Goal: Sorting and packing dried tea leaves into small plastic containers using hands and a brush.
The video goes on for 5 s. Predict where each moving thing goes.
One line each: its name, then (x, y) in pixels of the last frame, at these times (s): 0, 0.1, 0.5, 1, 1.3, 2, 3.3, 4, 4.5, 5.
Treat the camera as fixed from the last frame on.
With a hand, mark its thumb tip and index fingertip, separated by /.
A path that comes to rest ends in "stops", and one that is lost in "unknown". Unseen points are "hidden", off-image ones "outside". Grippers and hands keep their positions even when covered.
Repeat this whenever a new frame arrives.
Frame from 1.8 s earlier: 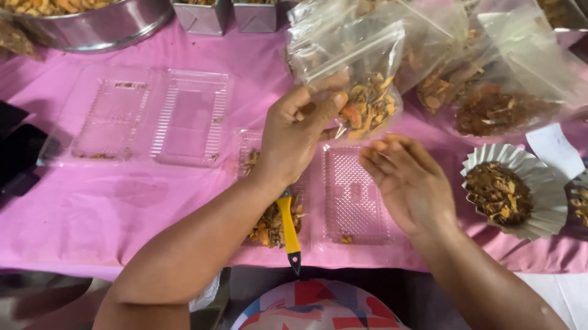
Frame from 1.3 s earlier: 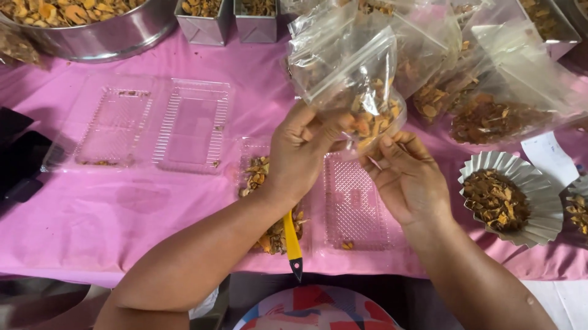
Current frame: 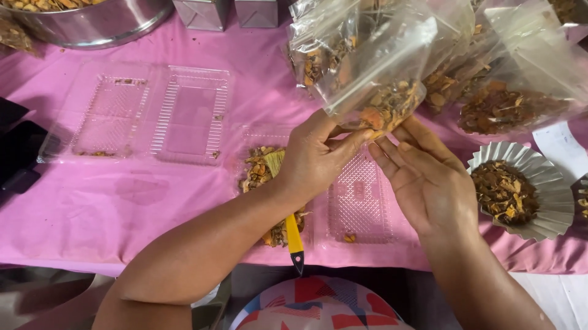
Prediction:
clear zip bag of dried tea leaves: (381, 82) (389, 84) (385, 91) (414, 97) (405, 89) (396, 85) (391, 145) (349, 137) (383, 137) (469, 96)
left hand: (368, 142)/(365, 113) (367, 141)/(365, 111) (379, 161)/(367, 98) (377, 145)/(372, 125) (371, 143)/(363, 119) (373, 143)/(363, 113) (374, 225)/(397, 109) (360, 202)/(400, 114) (351, 209)/(375, 176) (322, 210)/(359, 159)
right hand: (398, 150)/(397, 113) (402, 152)/(399, 114) (412, 138)/(429, 134) (400, 132)/(405, 129) (395, 135)/(401, 137) (393, 129)/(398, 135) (392, 174)/(386, 143) (400, 177)/(397, 158) (424, 170)/(430, 118) (509, 85)/(495, 88)

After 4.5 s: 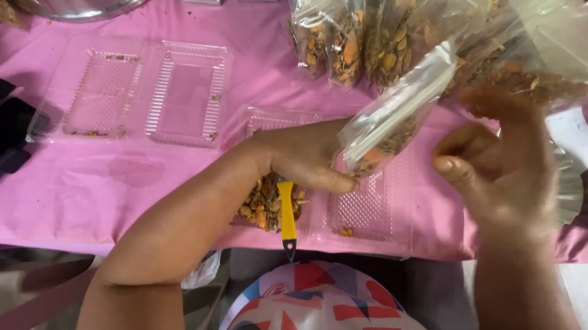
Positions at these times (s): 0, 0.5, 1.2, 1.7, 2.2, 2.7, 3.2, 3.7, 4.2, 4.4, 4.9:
clear zip bag of dried tea leaves: (393, 117) (486, 77) (452, 68) stops
yellow-handled brush: (286, 202) (286, 202) (286, 202) (286, 202) (367, 190) (403, 147) (359, 141) (392, 155) (410, 177) (435, 187) (448, 184)
clear clamshell container with dried leaves: (320, 181) (320, 181) (320, 181) (324, 180) (383, 176) (385, 175) (385, 171) (382, 172) (386, 171) (380, 175) (380, 175)
left hand: (356, 193)/(382, 159) (326, 194)/(367, 141) (297, 238)/(317, 230) (262, 255)/(283, 242) (302, 241)/(314, 233) (323, 241)/(329, 235) (325, 242)/(331, 230) (320, 239)/(327, 230) (318, 240)/(327, 230) (307, 221)/(327, 208) (344, 175)/(328, 187)
right hand: (437, 153)/(446, 97) (529, 64)/(513, 68) (517, 109)/(522, 119) (338, 243)/(290, 221) (387, 244)/(376, 246) (414, 166)/(399, 144) (384, 161)/(356, 139) (416, 164)/(395, 145) (445, 194)/(415, 174) (505, 222)/(477, 190) (519, 212)/(498, 184)

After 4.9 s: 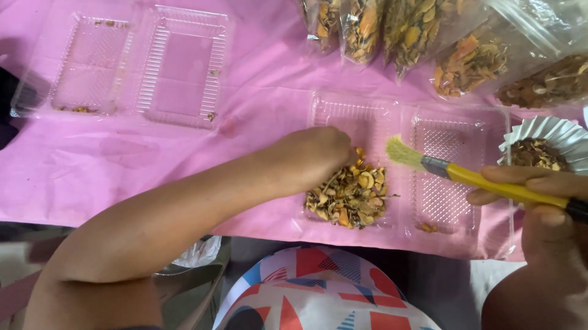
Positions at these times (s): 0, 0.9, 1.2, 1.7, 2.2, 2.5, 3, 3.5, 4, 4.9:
yellow-handled brush: (478, 181) (448, 189) (476, 190) (487, 184) (488, 182) (491, 186) (450, 214) (484, 191) (493, 192) (486, 190)
left hand: (355, 163)/(337, 175) (346, 160)/(361, 130) (337, 111)/(347, 87) (362, 120)/(344, 136) (359, 157)/(353, 172) (345, 155)/(346, 170) (351, 160)/(353, 165) (301, 120)/(315, 132) (339, 142)/(343, 151) (353, 139)/(350, 156)
right hand: (558, 216)/(534, 182) (508, 215)/(508, 197) (543, 210)/(532, 202) (564, 215)/(551, 202) (560, 209)/(547, 194) (562, 217)/(549, 202) (507, 241)/(481, 212) (550, 218)/(544, 206) (574, 225)/(555, 212) (558, 222)/(549, 206)

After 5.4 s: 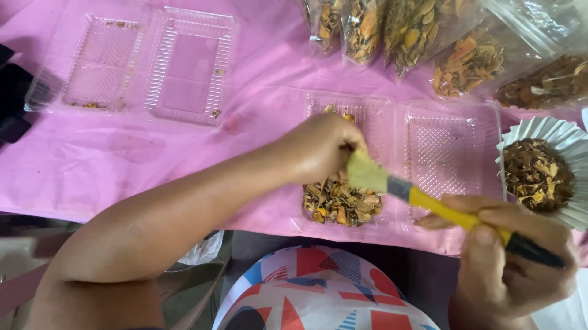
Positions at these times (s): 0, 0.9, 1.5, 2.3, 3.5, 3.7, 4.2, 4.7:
yellow-handled brush: (441, 209) (476, 183) (479, 184) (455, 195) (485, 191) (481, 191) (482, 191) (454, 211)
left hand: (347, 164)/(364, 171) (334, 115)/(327, 139) (349, 177)/(347, 186) (357, 172)/(366, 159) (345, 111)/(333, 133) (361, 155)/(343, 174) (335, 205)/(343, 207) (368, 163)/(377, 146)
right hand: (493, 219)/(486, 214) (535, 207)/(534, 197) (544, 216)/(540, 204) (523, 207)/(512, 199) (560, 216)/(548, 205) (562, 214)/(543, 209) (557, 218)/(544, 208) (532, 224)/(509, 249)

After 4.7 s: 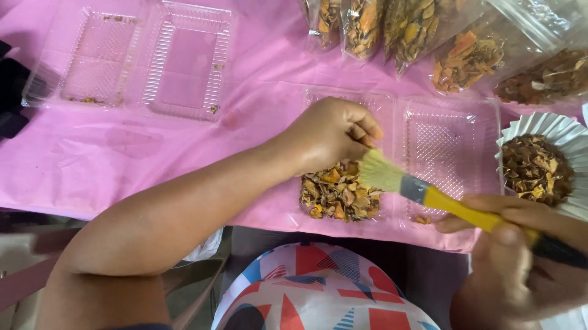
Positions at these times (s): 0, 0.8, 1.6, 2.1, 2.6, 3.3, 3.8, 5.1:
yellow-handled brush: (455, 207) (494, 191) (490, 192) (485, 193) (474, 208) (478, 187) (456, 195) (484, 186)
left hand: (369, 159)/(377, 142) (343, 89)/(345, 100) (317, 184)/(330, 198) (314, 183)/(327, 188) (358, 152)/(359, 161) (357, 168)/(369, 131) (352, 166)/(368, 119) (320, 120)/(326, 126)
right hand: (534, 220)/(510, 246) (564, 217)/(552, 212) (566, 220)/(550, 214) (563, 220)/(549, 209) (545, 237)/(523, 217) (542, 202)/(528, 194) (522, 206)/(515, 195) (561, 214)/(547, 201)

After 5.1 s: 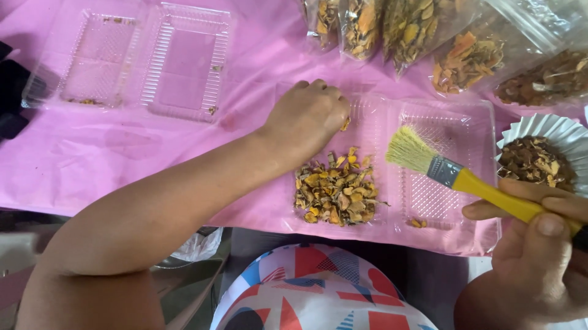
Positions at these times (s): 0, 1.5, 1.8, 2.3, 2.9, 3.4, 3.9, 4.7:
yellow-handled brush: (482, 189) (475, 191) (440, 215) (454, 204) (494, 194) (492, 196) (485, 192) (479, 176)
left hand: (319, 121)/(325, 128) (324, 182)/(345, 192) (352, 182)/(366, 172) (340, 180)/(352, 168) (340, 136)/(351, 129) (341, 127)/(330, 135) (341, 96)/(372, 64) (336, 102)/(367, 66)
right hand: (560, 218)/(546, 204) (549, 219)/(540, 208) (502, 226)/(486, 219) (515, 208)/(486, 203) (583, 220)/(560, 207) (581, 225)/(569, 210) (552, 216)/(537, 206) (539, 201)/(540, 187)

